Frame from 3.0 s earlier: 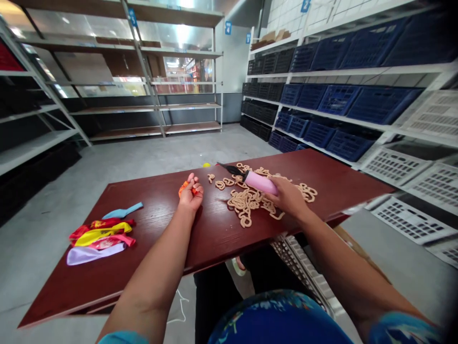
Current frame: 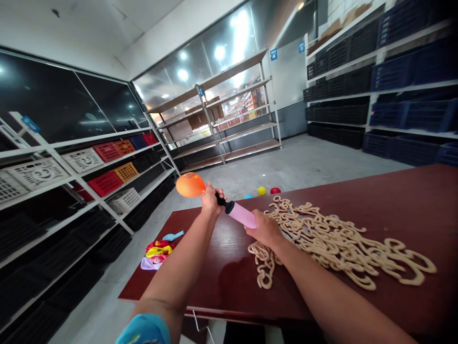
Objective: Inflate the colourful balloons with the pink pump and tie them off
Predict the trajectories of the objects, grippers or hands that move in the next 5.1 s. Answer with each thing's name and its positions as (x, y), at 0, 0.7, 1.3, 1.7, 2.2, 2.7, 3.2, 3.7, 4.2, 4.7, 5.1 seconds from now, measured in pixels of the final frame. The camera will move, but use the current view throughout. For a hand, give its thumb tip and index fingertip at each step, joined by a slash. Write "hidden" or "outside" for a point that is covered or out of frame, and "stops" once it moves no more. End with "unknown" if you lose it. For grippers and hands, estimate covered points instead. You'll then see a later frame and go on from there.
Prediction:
orange balloon: (190, 185) (176, 174) (140, 153) (180, 176) (142, 162) (182, 175) (141, 163) (181, 179) (135, 171) (178, 180) (135, 172)
left hand: (210, 181)/(214, 192) (198, 173)/(201, 186) (173, 155)/(174, 168) (205, 177)/(208, 189) (176, 163)/(177, 177) (208, 179)/(209, 191) (175, 165)/(176, 178) (207, 182)/(209, 195) (171, 170)/(172, 182) (205, 183)/(208, 196) (173, 170)/(177, 183)

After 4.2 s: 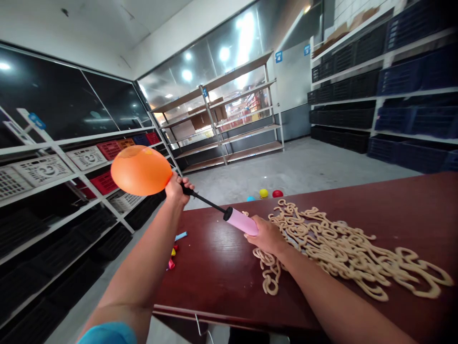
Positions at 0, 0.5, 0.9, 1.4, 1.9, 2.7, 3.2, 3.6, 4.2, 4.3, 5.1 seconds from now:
orange balloon: (141, 170) (184, 181) (142, 172) (186, 180) (139, 171) (159, 180) (173, 181) (178, 190) (172, 187) (182, 189) (165, 187)
pink hand pump: (241, 222) (244, 221) (245, 217) (258, 214) (255, 214) (255, 215) (255, 215) (249, 218) (253, 216) stops
left hand: (177, 170)/(178, 182) (211, 185)/(213, 197) (179, 171)/(182, 183) (217, 180)/(224, 192) (182, 171)/(188, 183) (194, 178)/(200, 189) (206, 182)/(211, 192) (209, 189)/(214, 198) (205, 185)/(210, 194) (214, 188)/(219, 198) (200, 184)/(205, 193)
right hand: (250, 234)/(251, 224) (250, 233)/(254, 225) (253, 226)/(254, 216) (262, 221)/(265, 213) (261, 220)/(263, 212) (261, 221)/(263, 211) (262, 223)/(265, 214) stops

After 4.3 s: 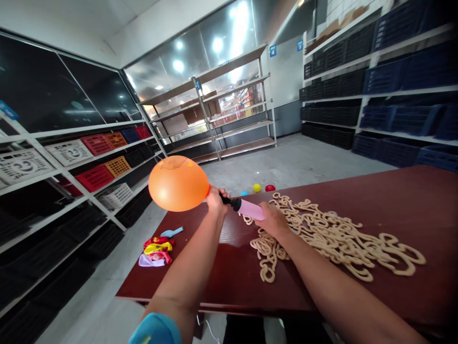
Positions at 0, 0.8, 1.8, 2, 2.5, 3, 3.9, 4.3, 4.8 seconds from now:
orange balloon: (179, 183) (160, 182) (169, 185) (181, 187) (134, 175) (173, 192) (179, 198) (178, 209) (226, 183)
pink hand pump: (250, 209) (252, 208) (251, 209) (250, 209) (249, 208) (247, 209) (245, 212) (280, 221) (265, 233)
left hand: (212, 182)/(216, 192) (197, 178)/(202, 187) (202, 182)/(206, 190) (215, 187)/(219, 194) (178, 173)/(180, 181) (212, 187)/(217, 195) (214, 193)/(219, 201) (212, 203)/(218, 209) (235, 215)/(236, 211)
right hand: (258, 217)/(259, 209) (258, 217)/(260, 209) (259, 218)/(260, 210) (259, 218)/(260, 211) (259, 215)/(258, 208) (259, 217)/(259, 210) (248, 219)/(250, 199) (257, 220)/(251, 209) (239, 231)/(238, 218)

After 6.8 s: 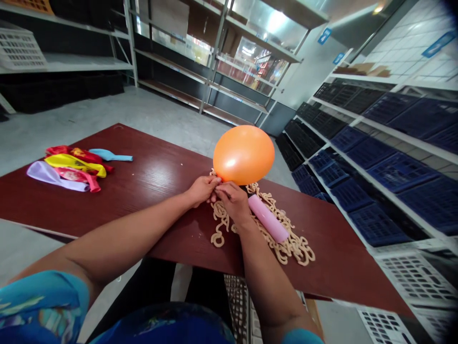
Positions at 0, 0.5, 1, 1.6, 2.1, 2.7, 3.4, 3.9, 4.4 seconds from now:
orange balloon: (243, 156) (237, 154) (239, 157) (205, 133) (240, 163) (238, 138) (225, 152) (218, 147) (215, 147)
piece of beige cord: (216, 193) (218, 189) (217, 190) (223, 173) (185, 162) (203, 167) (203, 171) (207, 173) (209, 175)
left hand: (222, 179)/(223, 187) (218, 173)/(216, 182) (221, 181)/(218, 188) (205, 165)/(206, 172) (201, 162)/(198, 169) (209, 165)/(202, 174) (203, 165)/(201, 175) (207, 167)/(206, 181) (212, 171)/(210, 187)
right hand: (219, 191)/(214, 190) (223, 189)/(219, 186) (220, 190)/(220, 188) (249, 173)/(244, 173) (192, 157)/(192, 145) (215, 170)/(204, 167) (207, 176)/(205, 179) (208, 176)/(206, 174) (211, 173)/(212, 177)

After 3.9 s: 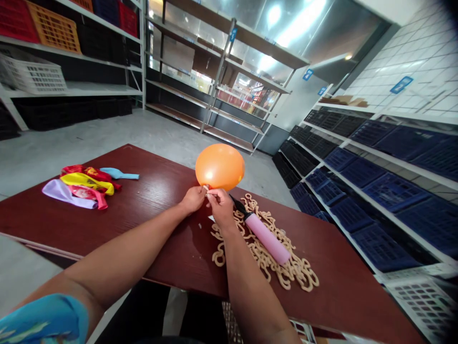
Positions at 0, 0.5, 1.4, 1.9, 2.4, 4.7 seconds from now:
piece of beige cord: (209, 192) (211, 194) (213, 192) (210, 193) (218, 195) hidden
left hand: (209, 186)/(208, 199) (214, 190)/(211, 206) (214, 189)/(211, 198) (214, 186)/(210, 202) (219, 193)/(212, 202) (137, 185)/(139, 180)
right hand: (210, 195)/(209, 193) (213, 192)/(214, 196) (219, 190)/(216, 192) (214, 193)/(212, 190) (226, 191)/(223, 192) (215, 195)/(216, 193)

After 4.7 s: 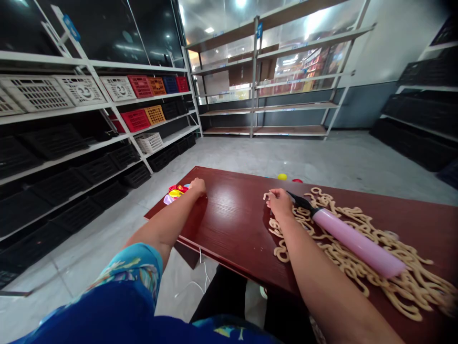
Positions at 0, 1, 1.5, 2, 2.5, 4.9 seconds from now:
pink hand pump: (347, 237) (347, 237) (347, 237) (333, 224) (294, 222) (274, 191)
light blue balloon: (188, 185) (261, 188) (243, 187) (240, 189) (240, 188) (216, 142)
left hand: (205, 193)/(205, 189) (255, 183)/(266, 199) (255, 185)/(259, 184) (249, 180)/(252, 177) (245, 180)/(248, 177) (221, 135)/(225, 144)
right hand: (270, 194)/(270, 191) (270, 188)/(269, 187) (252, 196)/(252, 195) (330, 230)/(345, 223) (303, 238)/(305, 220) (282, 206)/(289, 195)

